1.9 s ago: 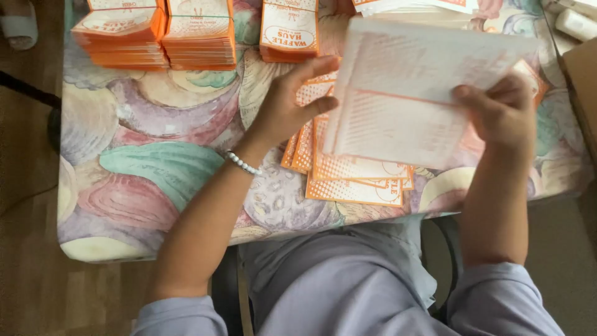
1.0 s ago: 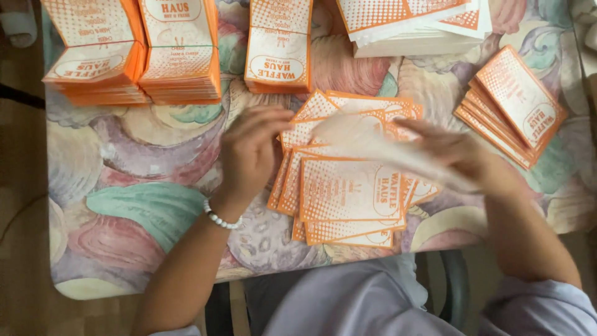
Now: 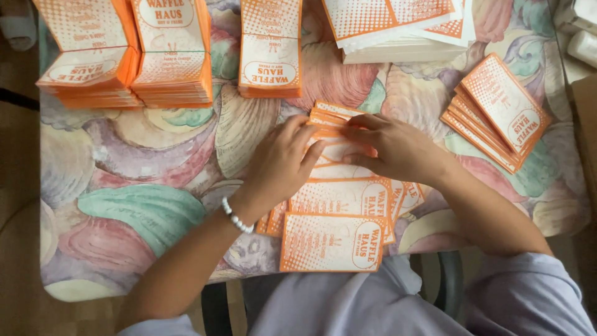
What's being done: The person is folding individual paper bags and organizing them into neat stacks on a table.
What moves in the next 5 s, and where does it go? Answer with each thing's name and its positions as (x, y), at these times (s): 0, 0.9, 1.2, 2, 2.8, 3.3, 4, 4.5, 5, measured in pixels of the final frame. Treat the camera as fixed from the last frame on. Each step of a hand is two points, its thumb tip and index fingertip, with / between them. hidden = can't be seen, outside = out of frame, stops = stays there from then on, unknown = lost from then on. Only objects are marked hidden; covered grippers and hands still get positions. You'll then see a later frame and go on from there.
stack of orange and white Waffle Haus paper bags: (338, 191) (347, 200) (348, 212) (342, 228) (341, 117) (335, 120) (330, 104) (342, 103) (345, 88)
left hand: (323, 145)/(320, 130) (310, 223)/(271, 169) (317, 233)/(274, 177) (315, 245)/(291, 202) (304, 148)/(291, 111) (307, 142)/(280, 85) (306, 138)/(276, 85) (320, 114)/(339, 93) (332, 116)/(307, 59)
right hand: (349, 155)/(342, 134) (360, 178)/(348, 123) (364, 190)/(344, 158) (425, 211)/(341, 166) (406, 168)/(412, 69) (395, 134)/(402, 57) (299, 149)/(284, 89) (344, 131)/(355, 61) (359, 114)/(373, 73)

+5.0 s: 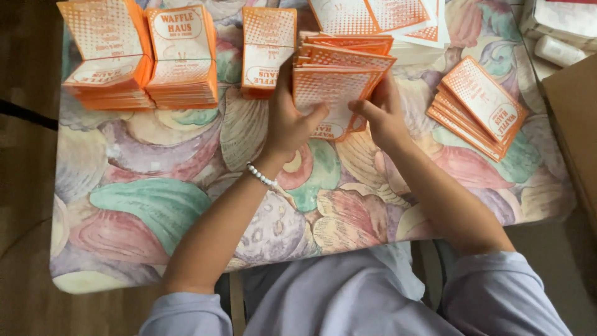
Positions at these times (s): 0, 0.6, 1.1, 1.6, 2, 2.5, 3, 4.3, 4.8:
stack of orange and white Waffle Haus paper bags: (338, 84) (360, 71) (351, 77) (352, 76) (346, 76) (345, 80) (346, 80) (353, 79) (353, 85)
left hand: (327, 101)/(303, 50) (346, 84)/(316, 24) (345, 107)/(297, 37) (348, 106)/(295, 31) (344, 112)/(294, 33) (342, 116)/(302, 49) (339, 113)/(313, 67) (344, 116)/(321, 72) (345, 119)/(325, 77)
right hand: (351, 100)/(361, 64) (364, 89)/(377, 63) (358, 115)/(360, 85) (405, 90)/(375, 58) (401, 81)/(366, 60) (412, 73)/(355, 59) (406, 88)/(360, 61) (417, 63)/(365, 51) (421, 76)/(372, 60)

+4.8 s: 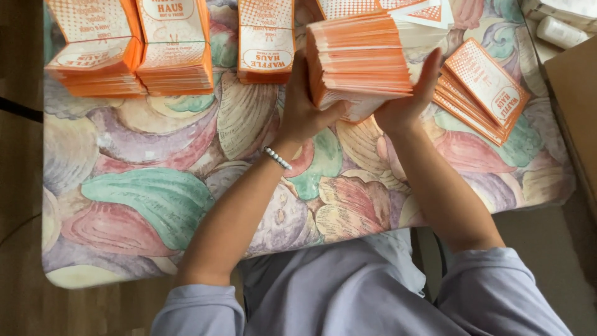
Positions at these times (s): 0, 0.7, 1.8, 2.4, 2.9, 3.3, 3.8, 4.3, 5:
stack of orange and white Waffle Haus paper bags: (358, 65) (361, 62) (345, 126) (347, 132) (330, 115) (344, 116) (339, 116) stops
left hand: (350, 102)/(328, 58) (349, 94)/(332, 74) (333, 167)/(329, 158) (323, 119)/(322, 86) (308, 130)/(299, 104) (311, 135)/(303, 109) (315, 128)/(298, 114) (329, 135)/(298, 98) (316, 130)/(300, 106)
right hand: (431, 53)/(378, 38) (424, 57)/(382, 33) (335, 114)/(341, 115) (333, 114)/(340, 112) (334, 117)/(330, 97) (428, 106)/(390, 58) (360, 130)/(373, 72) (317, 141)/(309, 102) (341, 109)/(339, 87)

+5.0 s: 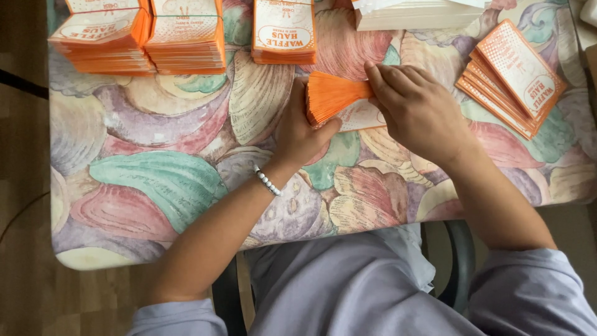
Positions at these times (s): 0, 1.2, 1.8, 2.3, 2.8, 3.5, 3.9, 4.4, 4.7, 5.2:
stack of orange and white Waffle Haus paper bags: (359, 99) (367, 126) (358, 124) (360, 120) (358, 120) (356, 124) (358, 123) (364, 126) (366, 93) (366, 107)
left hand: (337, 116)/(320, 90) (354, 123)/(347, 83) (353, 128)/(344, 87) (347, 130)/(336, 102) (328, 132)/(330, 91) (330, 134)/(327, 96) (331, 135)/(330, 90) (338, 126)/(340, 100) (334, 100)/(326, 59) (329, 126)/(324, 100)
right hand: (367, 95)/(366, 70) (356, 98)/(351, 94) (356, 123)/(359, 103) (360, 157)/(358, 151) (363, 158)/(358, 151) (363, 158)/(361, 154) (363, 158)/(359, 153) (365, 160)/(359, 150) (418, 122)/(498, 66) (396, 118)/(416, 47)

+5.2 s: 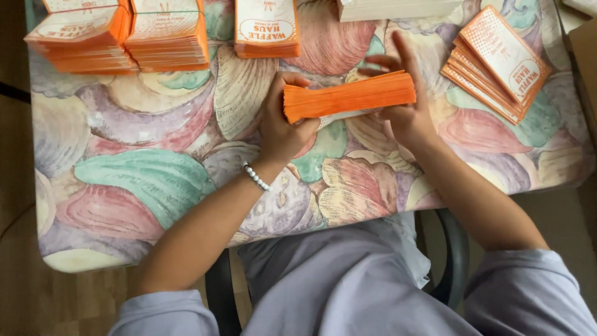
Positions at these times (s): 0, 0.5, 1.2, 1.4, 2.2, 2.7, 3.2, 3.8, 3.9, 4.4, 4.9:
stack of orange and white Waffle Haus paper bags: (349, 98) (349, 95) (352, 86) (356, 104) (327, 96) (285, 131) (260, 160) (264, 162) (267, 162) (284, 142) (290, 107)
left hand: (312, 118)/(305, 91) (315, 111)/(305, 96) (301, 112)/(294, 74) (307, 108)/(295, 91) (301, 100)/(301, 92) (276, 94)/(294, 89) (259, 112)/(287, 112) (264, 118)/(289, 112) (267, 118)/(287, 111) (253, 123)/(253, 119) (265, 104)/(255, 104)
right hand: (381, 108)/(396, 36) (379, 99)/(394, 49) (378, 95)/(385, 66) (379, 124)/(373, 86) (381, 163)/(382, 130) (325, 172)/(321, 165) (306, 190)/(301, 187) (308, 194)/(293, 178) (317, 195)/(301, 181) (333, 216)/(337, 195) (316, 184)/(383, 129)

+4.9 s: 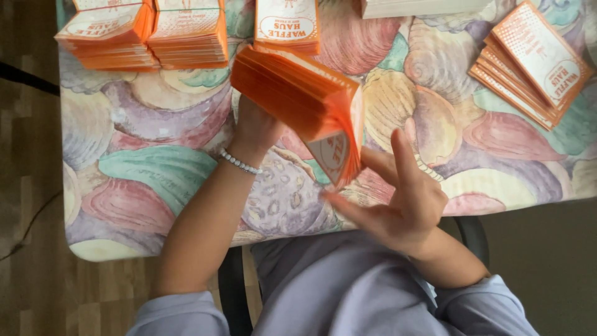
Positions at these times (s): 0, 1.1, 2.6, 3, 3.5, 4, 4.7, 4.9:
stack of orange and white Waffle Haus paper bags: (306, 107) (350, 94) (361, 109) (350, 107) stops
left hand: (281, 103)/(272, 103) (306, 115)/(309, 83) (356, 120)/(345, 74) (350, 115)/(343, 72) (352, 119)/(348, 91) (352, 129)/(347, 82) (345, 123)/(339, 77) (342, 125)/(333, 79)
right hand: (330, 189)/(403, 137) (380, 121)/(394, 59) (380, 92)/(392, 41) (345, 117)/(344, 75) (358, 135)/(366, 74) (392, 119)/(382, 78) (343, 129)/(341, 87) (345, 129)/(341, 87)

